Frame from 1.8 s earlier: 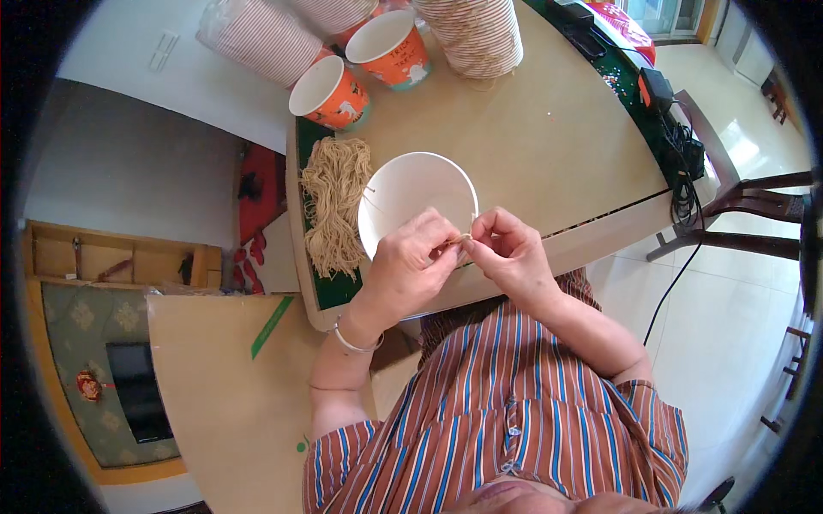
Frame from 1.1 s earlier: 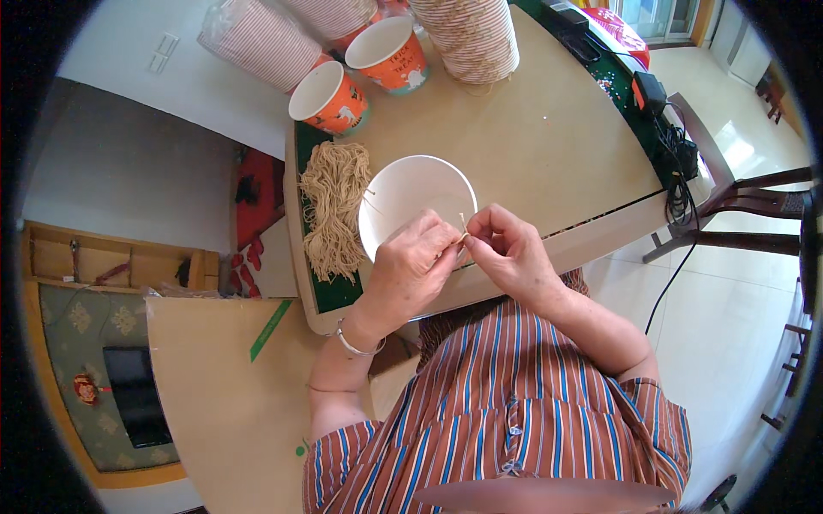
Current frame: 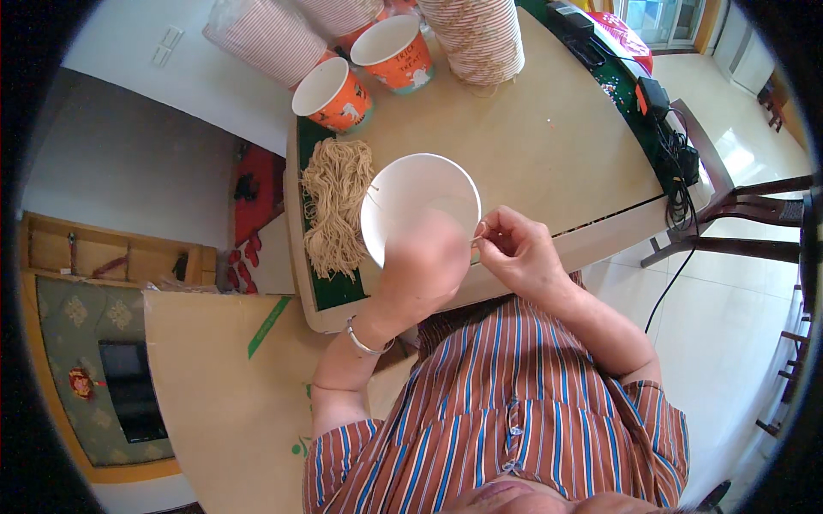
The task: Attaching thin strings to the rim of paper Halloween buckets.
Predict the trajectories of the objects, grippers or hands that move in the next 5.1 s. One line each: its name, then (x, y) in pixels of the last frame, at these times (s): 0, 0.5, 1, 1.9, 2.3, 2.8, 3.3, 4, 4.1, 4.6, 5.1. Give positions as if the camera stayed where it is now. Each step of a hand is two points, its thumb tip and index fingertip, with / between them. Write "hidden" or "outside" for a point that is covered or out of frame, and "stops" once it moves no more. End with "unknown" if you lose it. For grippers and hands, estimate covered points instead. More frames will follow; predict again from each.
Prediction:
left hand: (455, 246)/(452, 247) (454, 247)/(450, 249) (451, 244)/(451, 240) (455, 237)/(461, 226) (453, 237)/(460, 227) (451, 240)/(456, 229) (456, 239)/(466, 222) (450, 236)/(457, 223) stops
right hand: (477, 243)/(480, 239) (482, 249)/(482, 243) (483, 244)/(485, 238) (474, 241)/(467, 225) (467, 244)/(468, 241) (467, 244)/(479, 239) (481, 248)/(467, 238) (460, 256)/(471, 248) (460, 255)/(475, 247) (469, 242)/(474, 237) (474, 242)/(476, 238)

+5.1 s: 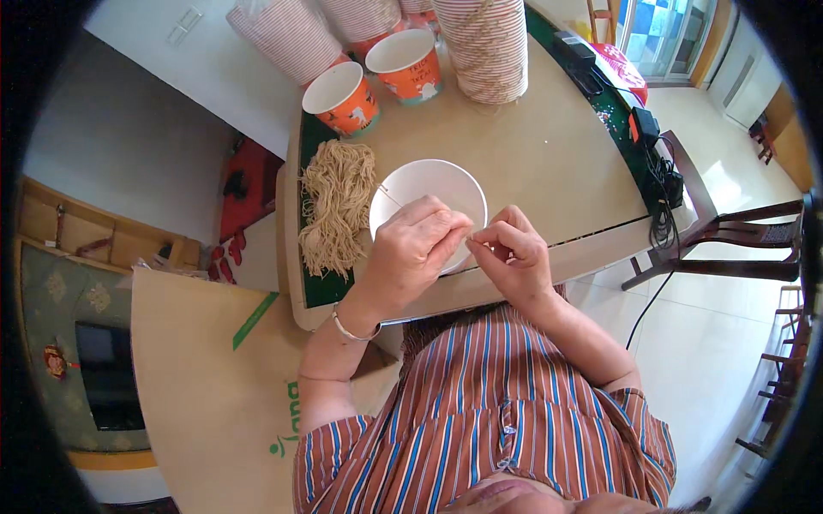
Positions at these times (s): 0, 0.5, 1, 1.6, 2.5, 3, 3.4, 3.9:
orange Halloween paper bucket: (428, 213) (428, 213) (428, 213) (428, 213) (428, 213) (428, 213) (428, 213) (412, 224)
thin beige string: (467, 235) (469, 232) (471, 231) (463, 221) (473, 208) (478, 215) (476, 209) (454, 202)
left hand: (460, 232)/(463, 224) (459, 227)/(462, 220) (457, 229)/(461, 220) (446, 209)/(449, 201) (450, 194)/(453, 189) (458, 202)/(461, 194) (460, 203)/(462, 192) (419, 194)/(421, 189)
right hand: (474, 245)/(476, 241) (472, 247)/(476, 240) (475, 247)/(478, 239) (473, 249)/(476, 242) (495, 235)/(497, 230) (509, 241)/(506, 231) (485, 232)/(486, 218) (487, 227)/(491, 220)

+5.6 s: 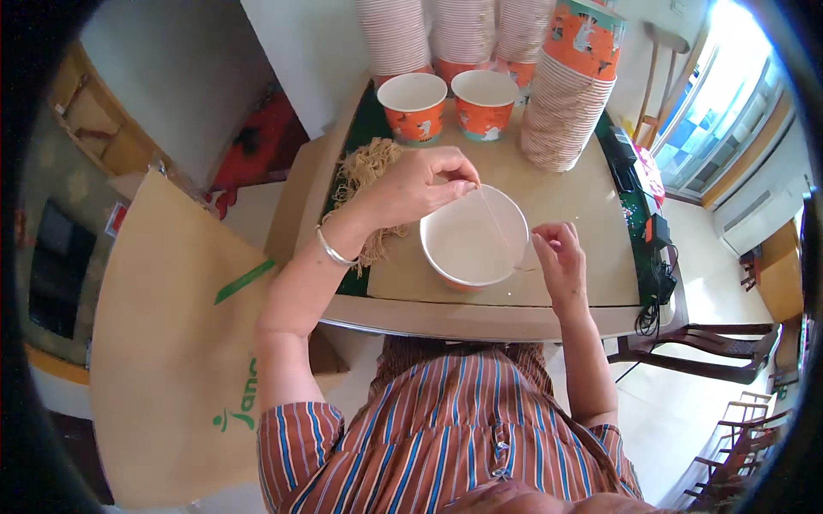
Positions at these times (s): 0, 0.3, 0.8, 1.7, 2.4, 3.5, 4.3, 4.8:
orange Halloween paper bucket: (473, 236) (478, 238) (473, 243) (473, 243) (463, 239) (489, 261) (554, 199) (679, 4)
thin beige string: (491, 216) (486, 220) (484, 230) (494, 222) (496, 196) (470, 201) (513, 186) hidden
left hand: (470, 191)/(473, 187) (461, 197)/(464, 190) (457, 207)/(460, 199) (479, 191)/(481, 187) (482, 179)/(480, 176) (465, 199)/(464, 202) (497, 196)/(491, 181) (577, 18)/(570, 9)
right hand: (535, 240)/(537, 232) (522, 223)/(528, 213) (513, 226)/(520, 237) (514, 216)/(519, 211) (510, 239)/(513, 222) (526, 223)/(526, 218) (578, 219)/(582, 211) (694, 97)/(691, 65)

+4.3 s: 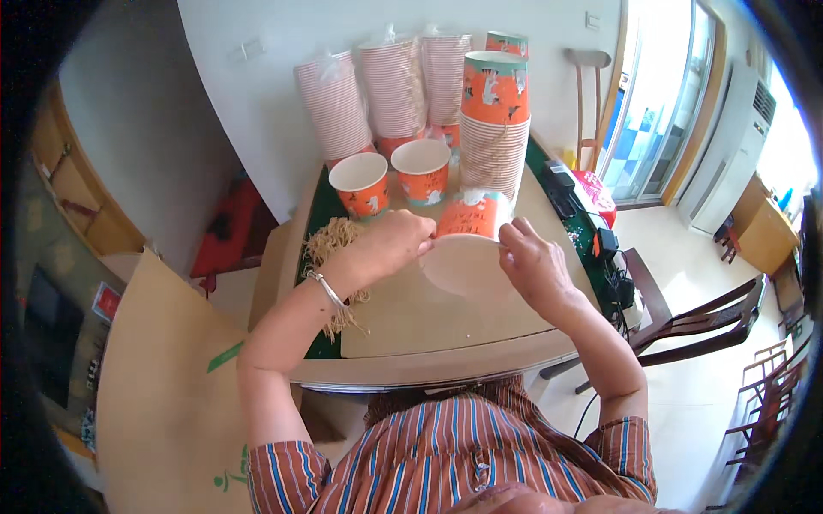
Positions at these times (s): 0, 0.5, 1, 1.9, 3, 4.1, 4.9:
orange Halloween paper bucket: (469, 238) (527, 35) outside (493, 39) (495, 81) stops
left hand: (432, 248)/(426, 237) (462, 80)/(456, 73) (466, 27)/(465, 23) (450, 69)/(453, 65) (448, 98)/(457, 86) (452, 110)/(463, 97) (451, 135)/(455, 124)
right hand: (506, 250)/(508, 242) (571, 108)/(558, 82) (536, 50)/(522, 31) (473, 78)/(467, 65) (528, 125)/(527, 111) (511, 78)/(515, 54) (513, 76)/(518, 54)

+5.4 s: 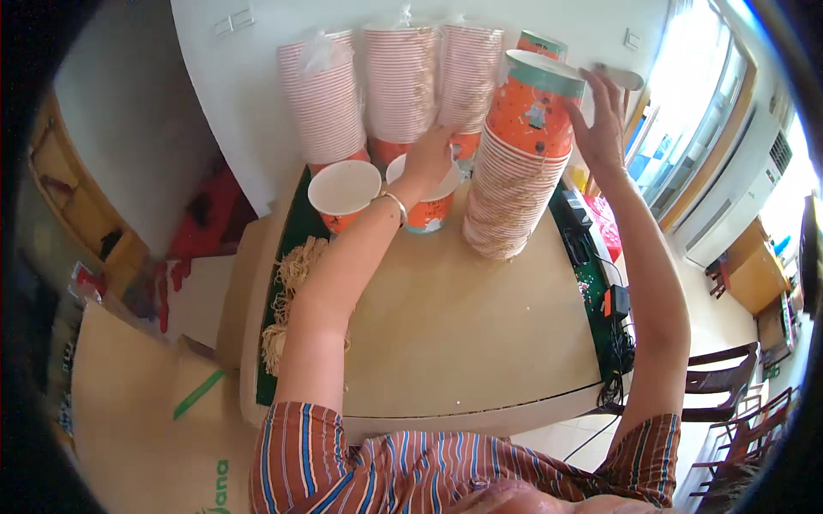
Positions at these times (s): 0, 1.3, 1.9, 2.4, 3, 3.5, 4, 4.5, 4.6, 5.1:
orange Halloween paper bucket: (423, 195) (418, 191) (420, 286) (424, 313) (435, 334) (443, 327) (444, 330) (445, 339) (442, 340) (436, 347)
left hand: (445, 143)/(455, 130) (418, 206)/(417, 196) (390, 316)/(390, 308) (379, 343)/(383, 335) (379, 334)/(383, 324) (375, 323)/(384, 315) (371, 326)/(379, 318) (368, 330)/(376, 326) (363, 333)/(372, 328) (358, 335)/(369, 327)
right hand: (569, 101)/(584, 69) (454, 314)/(450, 309) (484, 293)/(482, 288) (483, 293)/(481, 287) (480, 295)/(477, 289) (478, 295)/(474, 289) (473, 295)/(470, 290) (473, 297)/(469, 292) (475, 295)/(469, 289) (483, 299)/(470, 286)

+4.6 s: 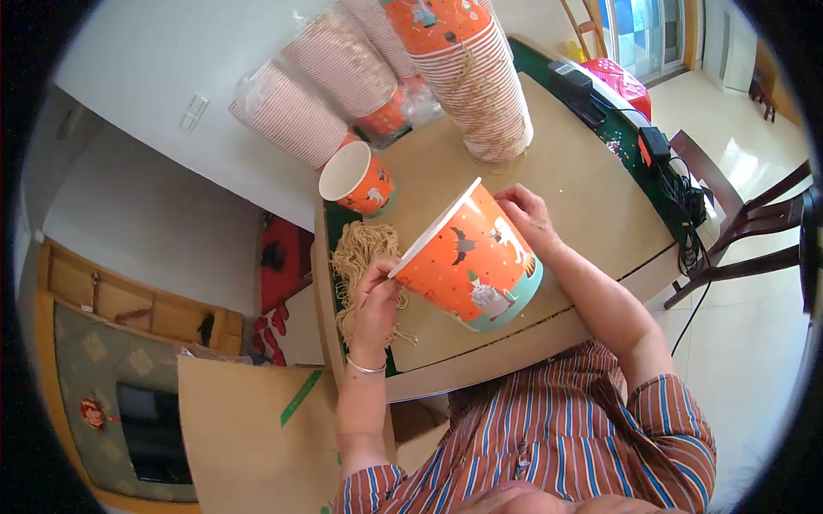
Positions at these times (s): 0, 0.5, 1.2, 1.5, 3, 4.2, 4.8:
orange Halloween paper bucket: (471, 258) (471, 268) (458, 260) (457, 258) (486, 279) (512, 277) (525, 270)
left hand: (393, 281)/(398, 273) (394, 286)/(400, 275) (404, 281)/(406, 274) (411, 282)/(411, 273) (421, 258)/(421, 246) (443, 282)/(443, 269) (448, 282)/(451, 271)
right hand: (503, 204)/(496, 201) (496, 202)/(480, 195) (497, 203)/(481, 185) (495, 212)/(478, 193) (503, 213)/(498, 218) (524, 195)/(513, 205) (537, 188)/(515, 201)

